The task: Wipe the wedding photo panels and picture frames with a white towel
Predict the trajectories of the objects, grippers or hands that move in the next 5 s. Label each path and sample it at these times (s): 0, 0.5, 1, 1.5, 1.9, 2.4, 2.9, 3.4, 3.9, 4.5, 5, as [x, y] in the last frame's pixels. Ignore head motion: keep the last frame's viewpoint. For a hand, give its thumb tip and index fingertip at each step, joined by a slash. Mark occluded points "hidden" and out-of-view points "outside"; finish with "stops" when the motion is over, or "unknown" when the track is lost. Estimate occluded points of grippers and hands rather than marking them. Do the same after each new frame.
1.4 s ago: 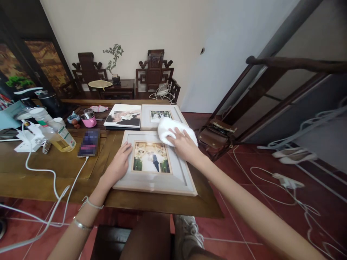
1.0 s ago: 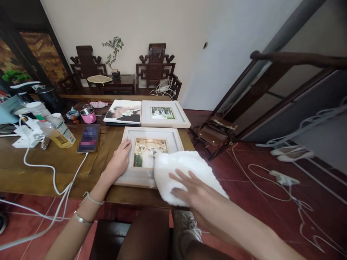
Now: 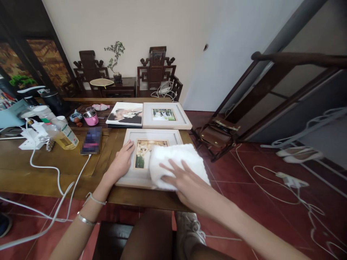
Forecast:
white towel: [178, 166] [176, 151] [173, 141] [177, 176] [168, 133] [172, 163] [153, 165] [193, 155] [191, 159] [171, 129] [168, 132]
left hand: [127, 156]/[137, 146] [127, 156]/[136, 145] [129, 155]/[138, 146] [127, 156]/[136, 145] [127, 156]/[137, 146] [127, 156]/[137, 145] [129, 148]/[133, 142] [130, 153]/[137, 148] [127, 154]/[136, 147] stops
right hand: [183, 186]/[159, 178] [180, 168]/[160, 163] [170, 156]/[156, 148] [180, 197]/[154, 190] [161, 146]/[151, 139] [176, 187]/[151, 181] [151, 185]/[136, 182] [197, 174]/[175, 168] [191, 176]/[171, 168] [165, 140]/[153, 132] [168, 143]/[155, 140]

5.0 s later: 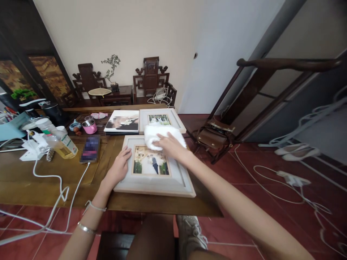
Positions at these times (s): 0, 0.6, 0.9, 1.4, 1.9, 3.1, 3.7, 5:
white towel: [164, 137] [188, 169] [175, 138] [187, 175] [173, 144] [176, 181] [164, 150] [157, 151]
right hand: [165, 148]/[153, 145] [194, 185]/[170, 176] [174, 150]/[161, 142] [194, 196]/[167, 187] [171, 158]/[158, 151] [179, 203]/[156, 197] [163, 164]/[149, 159] [157, 172]/[140, 165]

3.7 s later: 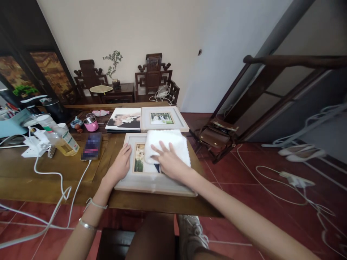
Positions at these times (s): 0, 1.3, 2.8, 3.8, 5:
white towel: [166, 148] [159, 149] [166, 172] hidden [191, 172]
right hand: [165, 163]/[151, 157] [159, 171]/[141, 163] [166, 195]/[149, 189] unknown

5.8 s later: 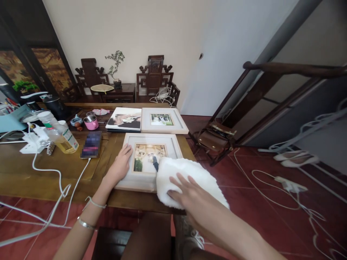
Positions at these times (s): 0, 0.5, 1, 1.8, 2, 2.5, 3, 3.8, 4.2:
white towel: [190, 183] [172, 139] [175, 170] [170, 179] [168, 150] [166, 171] [157, 137] [194, 173] [158, 172]
right hand: [188, 203]/[166, 192] [170, 153]/[158, 146] [172, 187]/[156, 179] [177, 200]/[152, 196] [169, 165]/[151, 158] [168, 188]/[147, 187] [152, 153]/[142, 146] [195, 194]/[173, 189] [158, 195]/[142, 191]

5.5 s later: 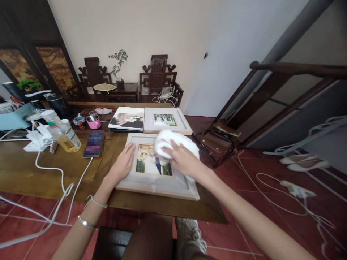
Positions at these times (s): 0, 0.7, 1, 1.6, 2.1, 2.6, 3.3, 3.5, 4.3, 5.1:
white towel: [176, 145] [156, 171] [162, 128] [181, 138] [180, 142] [188, 165] [191, 177] [183, 158] [185, 166] [184, 184]
left hand: [133, 153]/[137, 145] [135, 154]/[137, 147] [128, 160]/[138, 150] [127, 161]/[139, 151] [127, 158]/[137, 150] [129, 157]/[136, 148] [133, 156]/[136, 147] [132, 157]/[137, 148] [127, 159]/[137, 148] [127, 159]/[136, 148]
right hand: [176, 159]/[159, 150] [162, 188]/[144, 189] [162, 145]/[147, 137] [183, 146]/[169, 146] [185, 154]/[169, 147] [199, 183]/[174, 174] [202, 199]/[173, 189] [189, 176]/[169, 166] [191, 187]/[169, 176] [191, 207]/[164, 199]

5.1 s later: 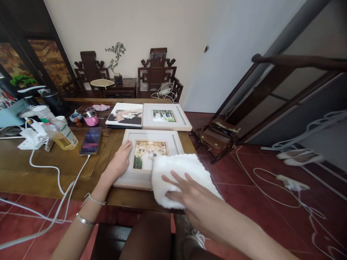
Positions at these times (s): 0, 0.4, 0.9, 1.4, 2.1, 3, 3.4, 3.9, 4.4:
white towel: [183, 181] [171, 133] [177, 179] [167, 136] [169, 141] [169, 136] [164, 165] [155, 139] [170, 168]
left hand: [126, 156]/[134, 145] [124, 156]/[135, 145] [125, 157]/[134, 145] [125, 157]/[134, 145] [124, 158]/[135, 146] [127, 156]/[135, 146] [132, 153]/[135, 146] stops
right hand: [191, 203]/[163, 196] [170, 147]/[158, 140] [189, 206]/[160, 200] [167, 151]/[153, 145] [167, 155]/[152, 148] [171, 149]/[153, 146] [169, 184]/[146, 179] [149, 153]/[137, 147] [173, 191]/[151, 185]

